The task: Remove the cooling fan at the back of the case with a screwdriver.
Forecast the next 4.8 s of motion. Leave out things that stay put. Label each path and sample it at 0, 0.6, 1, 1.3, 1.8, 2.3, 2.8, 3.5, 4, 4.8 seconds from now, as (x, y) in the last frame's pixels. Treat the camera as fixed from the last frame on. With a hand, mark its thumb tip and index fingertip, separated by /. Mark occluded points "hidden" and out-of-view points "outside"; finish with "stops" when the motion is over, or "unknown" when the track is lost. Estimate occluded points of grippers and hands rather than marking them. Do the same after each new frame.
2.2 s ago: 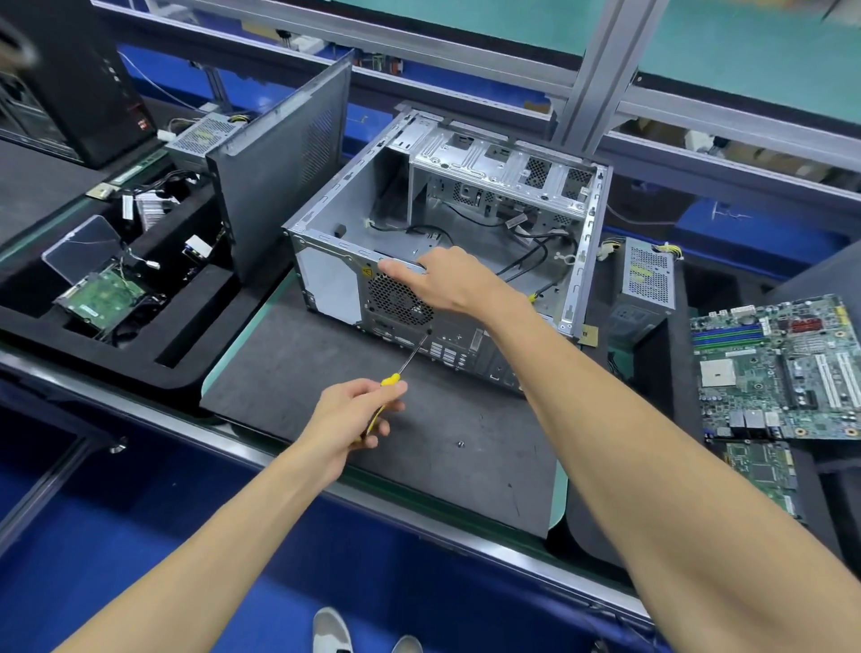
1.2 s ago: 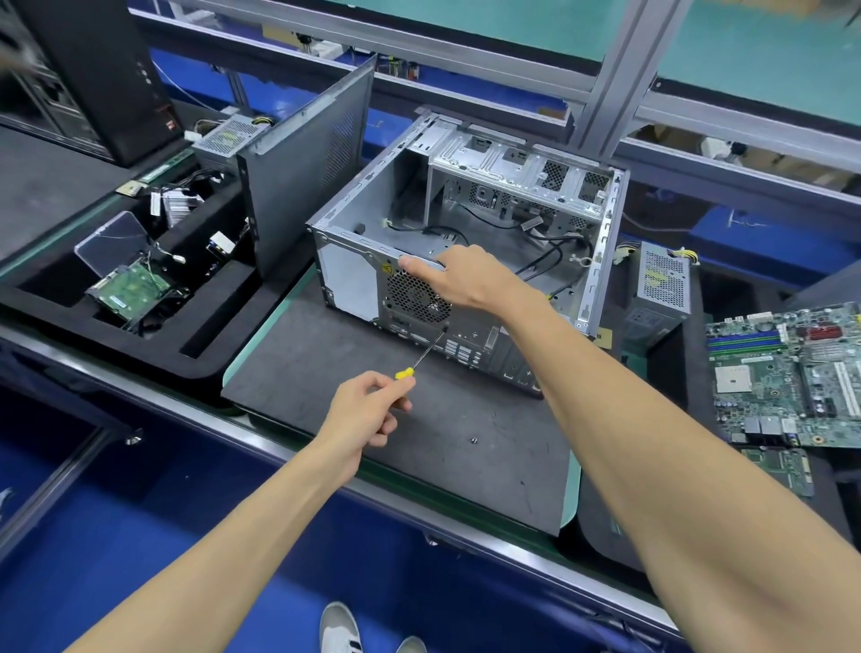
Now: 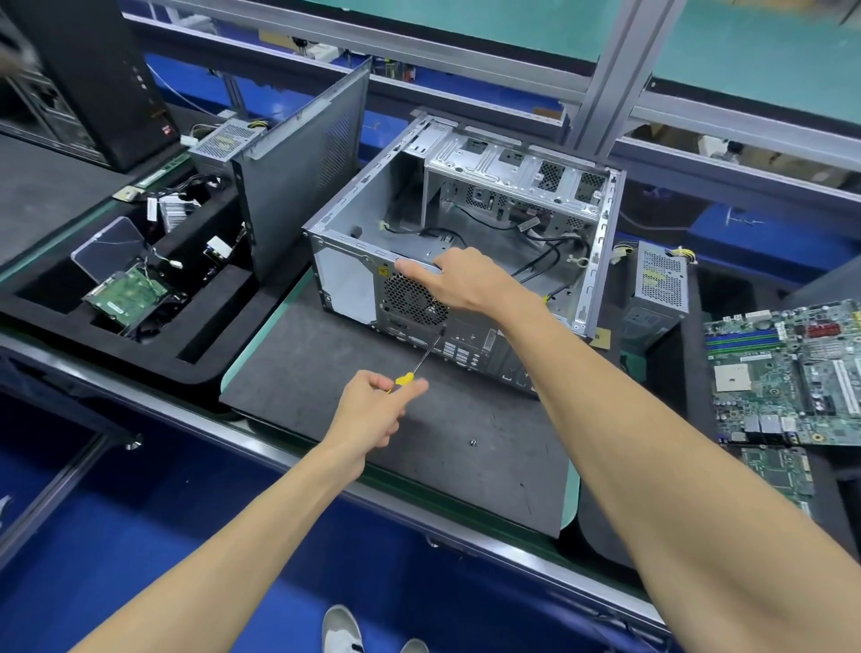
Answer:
yellow and black screwdriver: (405, 381) (407, 380) (407, 382) (404, 384) (409, 384) (404, 379) (413, 392) (421, 387) (418, 394) hidden
small metal screw: (443, 333) (444, 332) (443, 332) (443, 333) (444, 332) (443, 332) (442, 333) (446, 336) (442, 333) (470, 422)
left hand: (417, 376)/(391, 388) (420, 373)/(400, 391) (402, 364)/(415, 398) (403, 364)/(405, 392) (405, 363)/(416, 397) (427, 359)/(410, 379) (417, 373)/(428, 377) (445, 334)/(443, 338) (436, 330)/(444, 343) (467, 417)/(468, 419)

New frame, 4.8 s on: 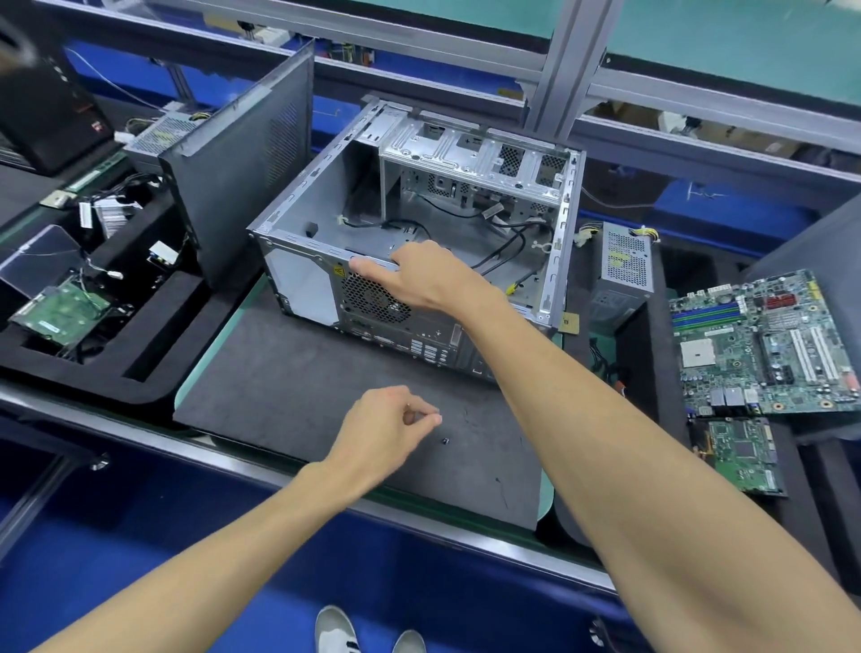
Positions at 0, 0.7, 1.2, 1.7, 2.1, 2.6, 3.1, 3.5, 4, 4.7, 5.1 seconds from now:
yellow and black screwdriver: hidden hidden (354, 375) (362, 359) (369, 355) (369, 353) (387, 349) (369, 345) (392, 352) (372, 340) (368, 338)
left hand: (437, 416)/(438, 418) (396, 383)/(404, 392) (357, 371)/(370, 394) (375, 354)/(374, 353) (381, 349)/(378, 354) (380, 349)/(376, 354) (393, 341)/(396, 349) (379, 332)/(359, 349) (411, 334)/(387, 335) (385, 327)/(406, 336) (377, 331)/(378, 335)
right hand: (354, 260)/(411, 285) (352, 260)/(411, 285) (352, 252)/(411, 287) (417, 225)/(400, 266) (417, 227)/(404, 268) (419, 227)/(412, 269) (417, 229)/(412, 270) (418, 230)/(426, 268) (418, 228)/(433, 268) stops

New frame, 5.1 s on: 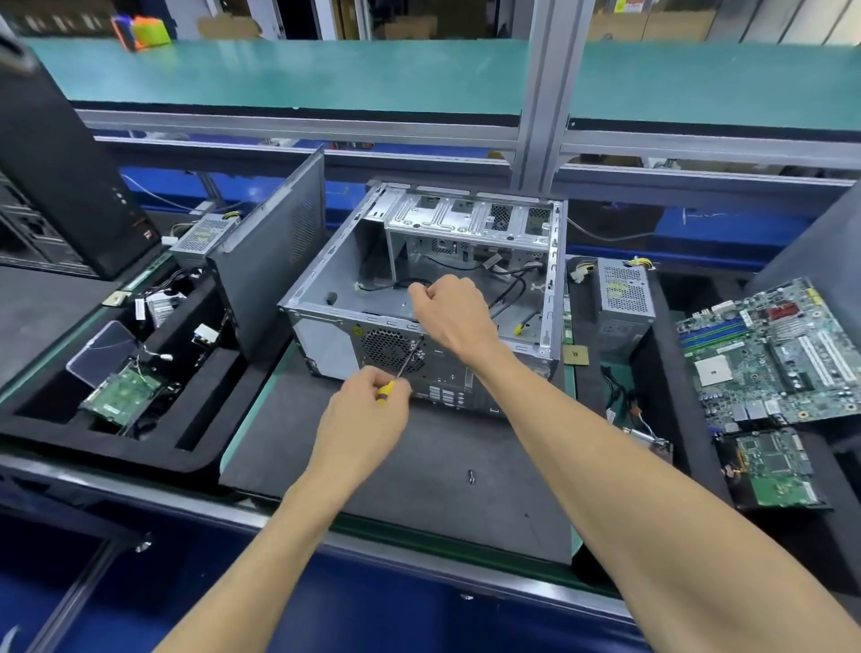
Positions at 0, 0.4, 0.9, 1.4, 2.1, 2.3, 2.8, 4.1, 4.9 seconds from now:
left hand: (396, 379)/(398, 383) (394, 390)/(391, 379) (381, 371)/(384, 379) (396, 384)/(388, 384) (396, 379)/(388, 377) (403, 365)/(400, 367) (407, 370)/(400, 370) (397, 372)/(392, 378) (396, 375)/(417, 350)

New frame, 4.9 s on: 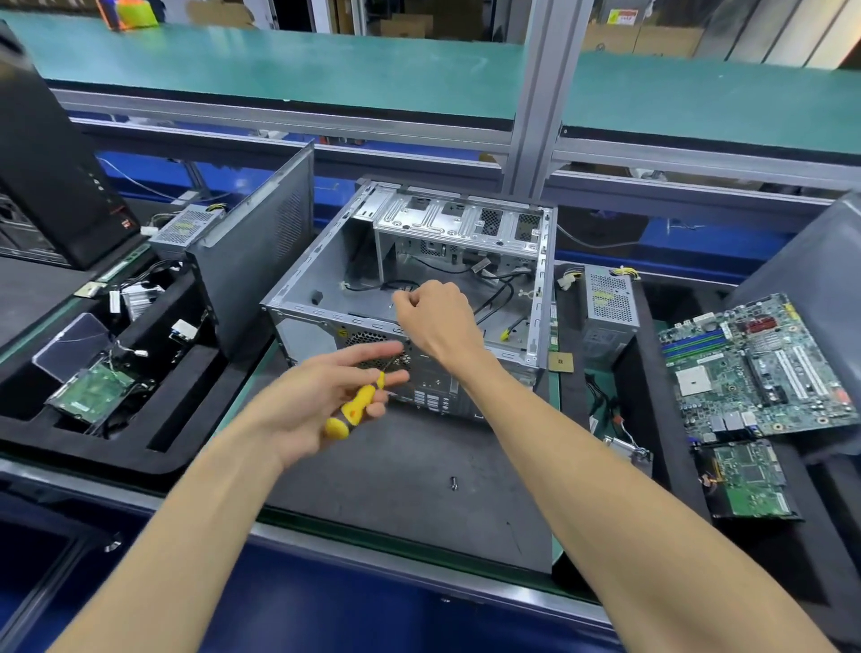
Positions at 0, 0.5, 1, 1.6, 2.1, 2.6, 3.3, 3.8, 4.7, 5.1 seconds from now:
left hand: (380, 380)/(403, 355) (371, 388)/(370, 386) (387, 383)/(378, 379) (369, 383)/(374, 376) (409, 388)/(399, 369) (388, 386)/(394, 372) (371, 391)/(379, 376) (386, 378)/(387, 378) (381, 382)/(382, 393) (383, 383)/(378, 398)

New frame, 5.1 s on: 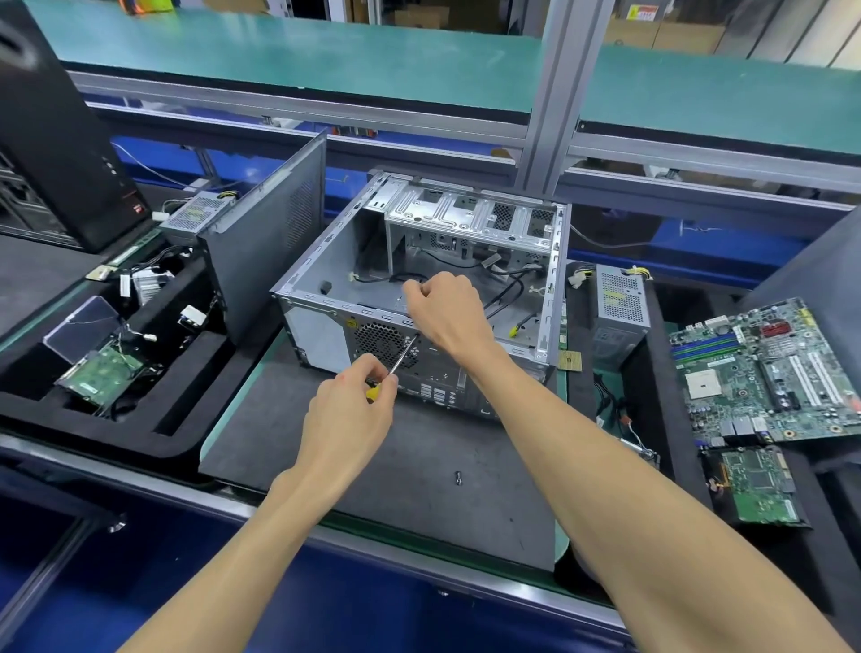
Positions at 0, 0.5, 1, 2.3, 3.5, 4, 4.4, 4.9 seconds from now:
left hand: (391, 374)/(385, 389) (415, 367)/(392, 384) (399, 376)/(408, 390) (403, 341)/(398, 361) (388, 381)/(394, 391) (395, 375)/(379, 385) (411, 372)/(422, 384) (396, 402)/(387, 386)
right hand: (417, 286)/(435, 317) (416, 288)/(435, 317) (416, 287)/(435, 318) (417, 285)/(436, 316) (413, 318)/(406, 320) stops

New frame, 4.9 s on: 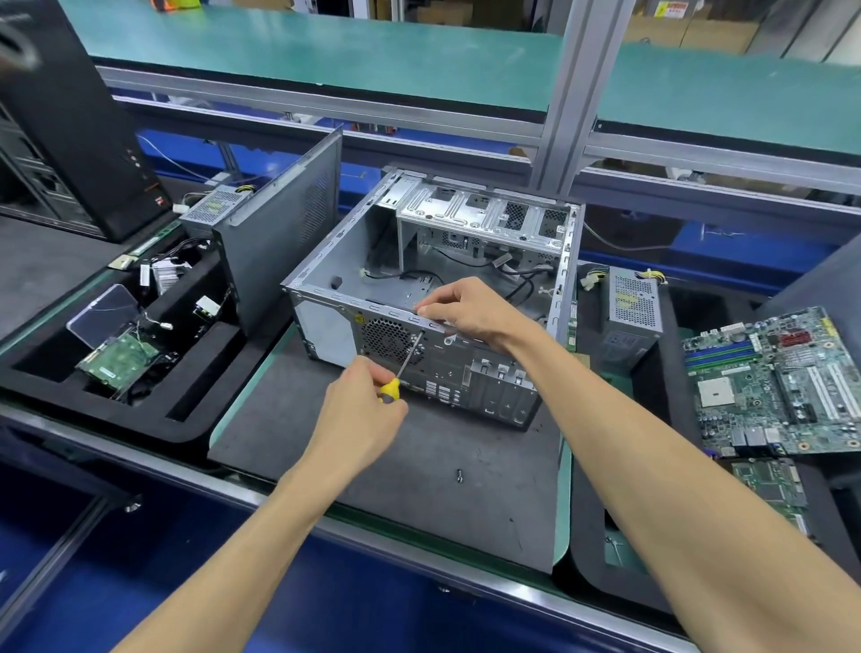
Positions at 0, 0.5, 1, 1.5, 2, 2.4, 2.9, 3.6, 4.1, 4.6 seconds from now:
yellow and black screwdriver: (393, 386) (383, 383) (387, 381) (376, 380) (386, 386) (381, 376) (390, 390) (383, 377) (388, 385) (381, 381)
left hand: (399, 397)/(390, 381) (390, 373)/(388, 390) (387, 372)/(390, 397) (385, 383)/(363, 390) (387, 375)/(405, 395) (387, 377)/(351, 384) (396, 377)/(394, 405) (383, 367)/(398, 388) (386, 371)/(382, 402) (386, 373)/(378, 402)

